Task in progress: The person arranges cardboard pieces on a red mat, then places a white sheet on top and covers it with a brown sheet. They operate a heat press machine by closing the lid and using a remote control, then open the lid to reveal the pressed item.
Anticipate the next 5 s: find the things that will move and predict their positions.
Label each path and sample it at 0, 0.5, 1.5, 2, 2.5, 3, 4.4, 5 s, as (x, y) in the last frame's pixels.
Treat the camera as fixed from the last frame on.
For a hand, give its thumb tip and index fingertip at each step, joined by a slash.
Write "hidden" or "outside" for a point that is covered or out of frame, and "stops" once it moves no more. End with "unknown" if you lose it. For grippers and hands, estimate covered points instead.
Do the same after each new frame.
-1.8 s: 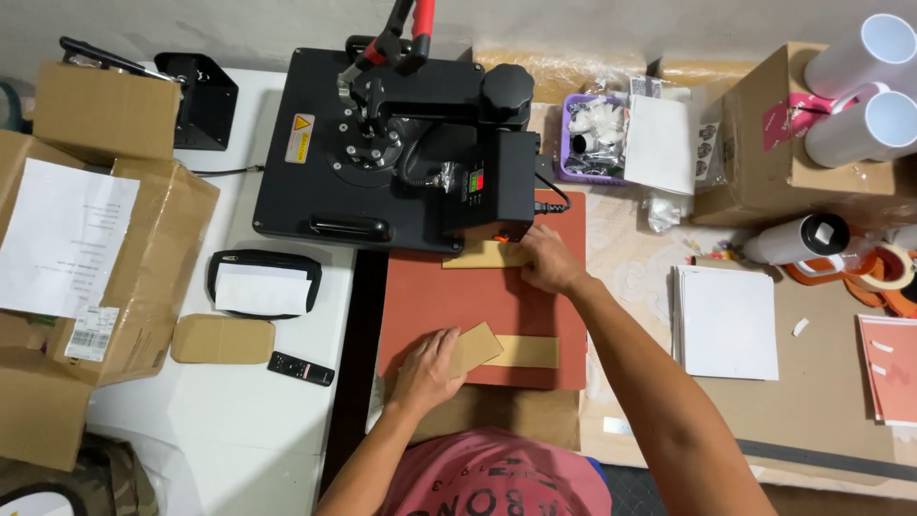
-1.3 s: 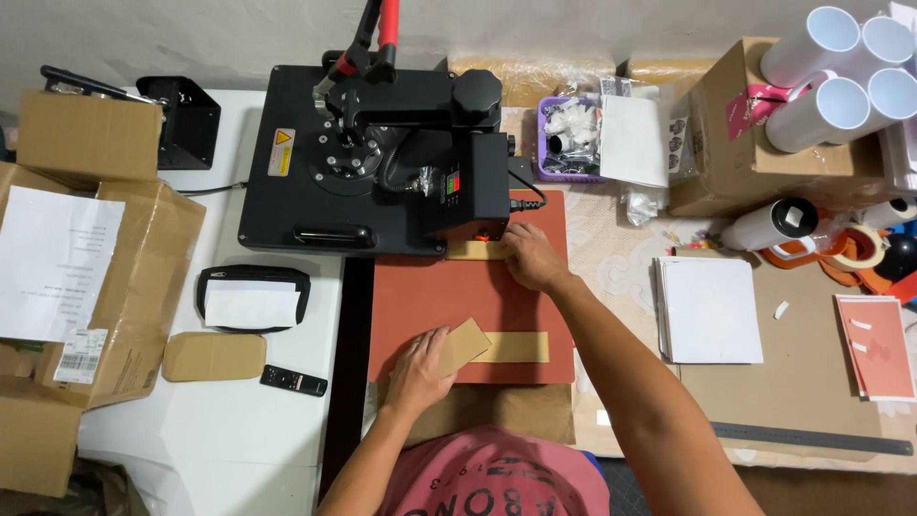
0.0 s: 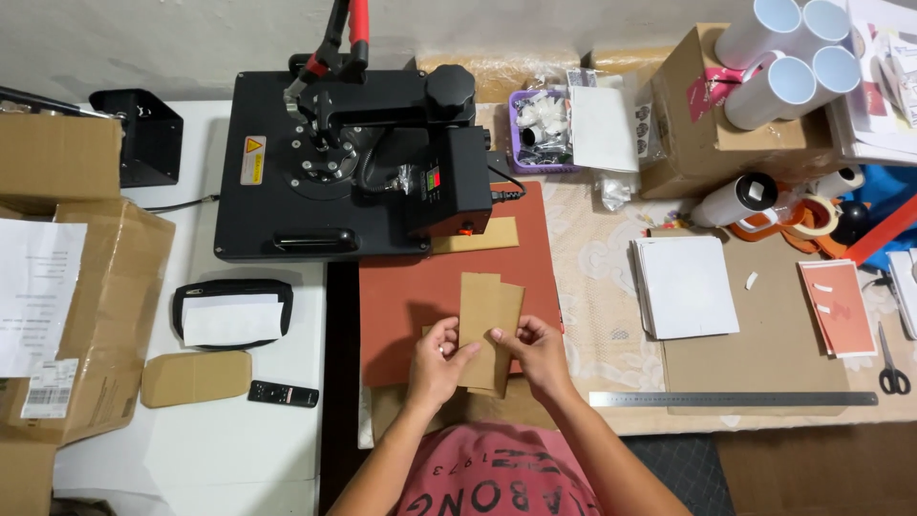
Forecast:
tan cardboard strip: (477, 327) (411, 327) (402, 289) (403, 293) (401, 293) (400, 292) (401, 297) (402, 300)
tan cardboard strip: (507, 333) (578, 322) (546, 284) stops
tan cardboard strip: (490, 336) (490, 336) (490, 336) (484, 333) (478, 346) stops
left hand: (479, 348)/(459, 322) (408, 337)/(393, 322) (416, 304)/(396, 291) (454, 357)/(438, 321) (441, 366)/(432, 333) (442, 369)/(432, 335) (420, 337)/(396, 318) (427, 349)/(399, 327)
right hand: (492, 333)/(499, 326) (575, 304)/(579, 299) (539, 294)/(552, 270) (513, 352)/(526, 315) (544, 342)/(537, 305) (545, 337)/(538, 308) (522, 324)/(532, 299) (520, 335)/(526, 312)

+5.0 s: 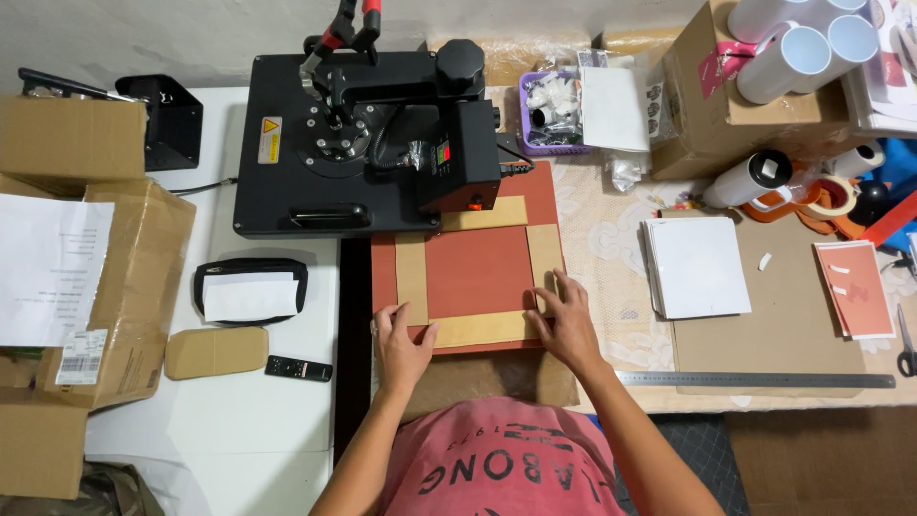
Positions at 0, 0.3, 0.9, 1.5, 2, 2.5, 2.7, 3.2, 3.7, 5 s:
camouflage backpack with taped paper: (112, 490) (112, 490) (112, 490) (112, 490) (112, 490) (112, 490) outside outside outside (54, 276)
left hand: (435, 326)/(409, 305) (446, 340)/(414, 306) (449, 351)/(418, 312) (432, 365)/(394, 346) outside outside outside outside outside outside
right hand: (526, 313)/(533, 291) (536, 314)/(532, 296) (539, 309)/(533, 291) (528, 337)/(518, 314) (342, 486)/(333, 467) outside/(137, 504) outside/(115, 508) outside outside (259, 386)/(251, 380)

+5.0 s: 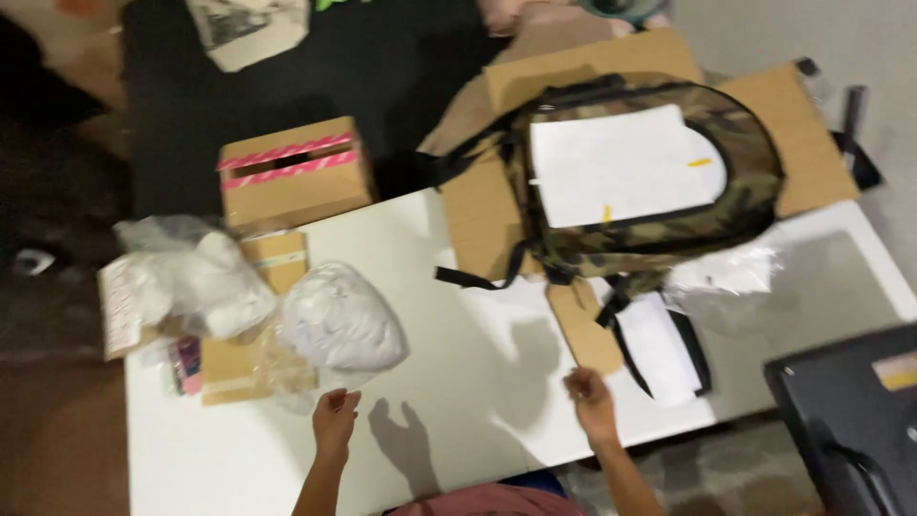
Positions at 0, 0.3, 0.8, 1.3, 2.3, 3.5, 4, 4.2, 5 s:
white fabric bundle in clear plastic: (341, 322) (341, 322) (352, 329) (464, 283) (618, 181) stops
small cardboard box with red-lettered label: (132, 304) (132, 304) (132, 304) (132, 304) (132, 304) (128, 296) (137, 296) (147, 299) (197, 299)
flat taped cardboard package: (251, 327) (251, 327) (251, 327) (251, 327) (251, 327) (243, 324) (235, 324) (234, 323) (299, 346)
clear plastic bag of white items: (218, 280) (218, 280) (218, 280) (218, 280) (218, 280) (174, 272) (169, 269) (165, 266) (254, 282)
small clear bag of white pieces: (152, 287) (152, 287) (152, 287) (152, 287) (152, 287) (152, 287) (137, 272) (140, 271) (167, 276)
left hand: (356, 392)/(348, 391) (290, 386)/(277, 392) (313, 311)/(284, 319) (427, 291)/(415, 269) (240, 374)/(226, 376) (111, 317)/(110, 351) (146, 307)/(141, 320) (156, 313)/(148, 326) (179, 300)/(180, 315)
right hand: (569, 382)/(573, 374) (423, 393)/(438, 362) (333, 358)/(382, 320) (444, 337)/(498, 291) (450, 320)/(449, 298) (273, 311)/(301, 302) (259, 307)/(283, 294) (259, 304)/(281, 290) (328, 336)/(345, 310)

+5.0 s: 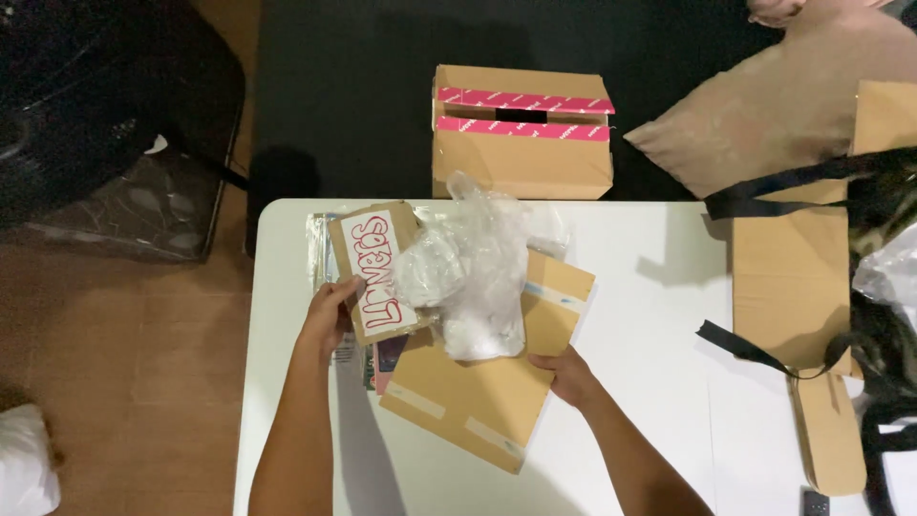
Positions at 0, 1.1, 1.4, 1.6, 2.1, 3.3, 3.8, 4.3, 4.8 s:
small cardboard box with red-lettered label: (381, 272) (490, 116) (486, 133) stops
flat taped cardboard package: (484, 361) (588, 391) (590, 407) (592, 424) (677, 469) outside outside outside outside
clear plastic bag of white items: (484, 284) (625, 329) (597, 335) (603, 354) (769, 401) outside outside outside outside
small clear bag of white pieces: (428, 268) (639, 193) (639, 193) (581, 246) (845, 354) outside outside stops
left hand: (367, 272)/(353, 286) (472, 116)/(459, 117) (538, 212)/(551, 148) (528, 281)/(552, 237) (674, 329)/(681, 277) outside outside (564, 434)/(558, 417) (348, 368)/(324, 360)
right hand: (522, 359)/(532, 325) (658, 415)/(653, 379) (650, 420)/(642, 384) (661, 436)/(649, 399) (781, 470)/(765, 436) outside outside (867, 455)/(899, 444) (521, 400)/(531, 374)

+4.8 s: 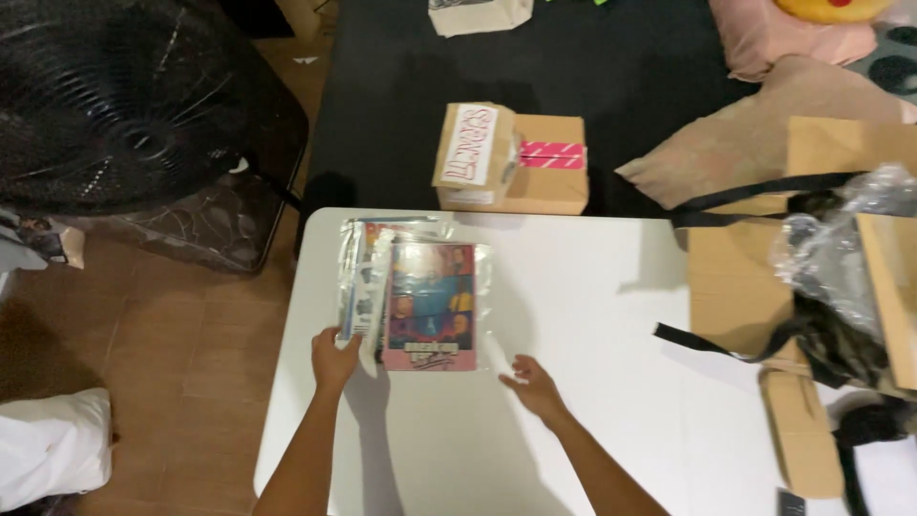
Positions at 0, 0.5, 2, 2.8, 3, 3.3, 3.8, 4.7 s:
stack of plastic-wrapped posters: (418, 298) (395, 286) (537, 357) (623, 286) (623, 278) (645, 272) stops
left hand: (358, 333)/(340, 328) (374, 280)/(345, 291) (492, 352)/(504, 324) (643, 291)/(621, 289) (645, 295)/(637, 282) (642, 318)/(600, 296) outside outside
right hand: (501, 375)/(514, 358) (421, 306)/(454, 300) (570, 367)/(582, 350) (692, 475)/(716, 458) outside outside outside outside

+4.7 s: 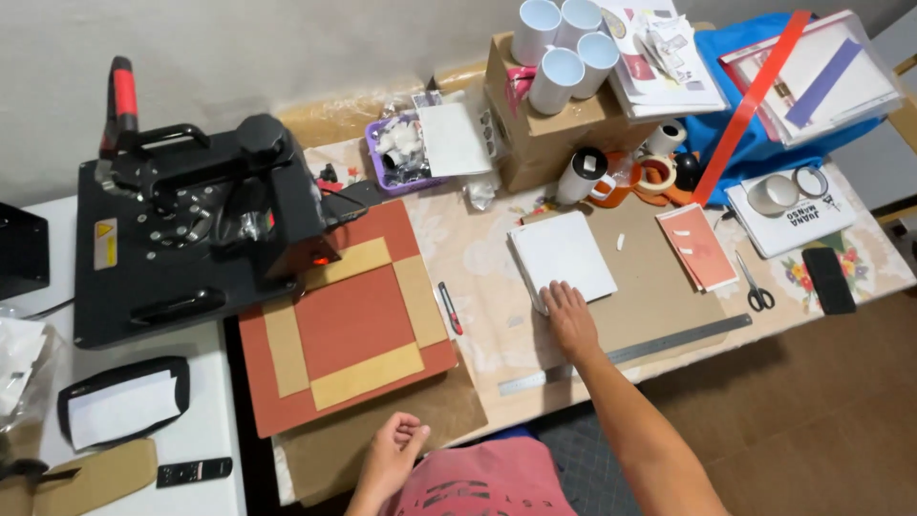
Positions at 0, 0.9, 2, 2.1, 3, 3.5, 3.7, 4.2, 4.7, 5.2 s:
white sheet with dark backing: (563, 259) (564, 242) (448, 292) (440, 296) (459, 336) (420, 341) (393, 346) (409, 345) (381, 365) (366, 336)
left hand: (425, 429)/(420, 431) (482, 388)/(474, 387) (434, 337)/(441, 303) (440, 353)/(443, 316) (394, 373)/(405, 337) (380, 408)/(374, 355) (362, 403)/(349, 353) (366, 407)/(404, 364) (349, 387)/(350, 361) (326, 374)/(313, 366)
right hand: (555, 310)/(541, 285) (572, 271)/(568, 267) (533, 332)/(527, 295) (518, 336)/(512, 310) (538, 378)/(533, 351) (489, 370)/(495, 349) (458, 361)/(463, 337) (450, 400)/(414, 334) (429, 373)/(445, 348) (400, 326)/(410, 301)

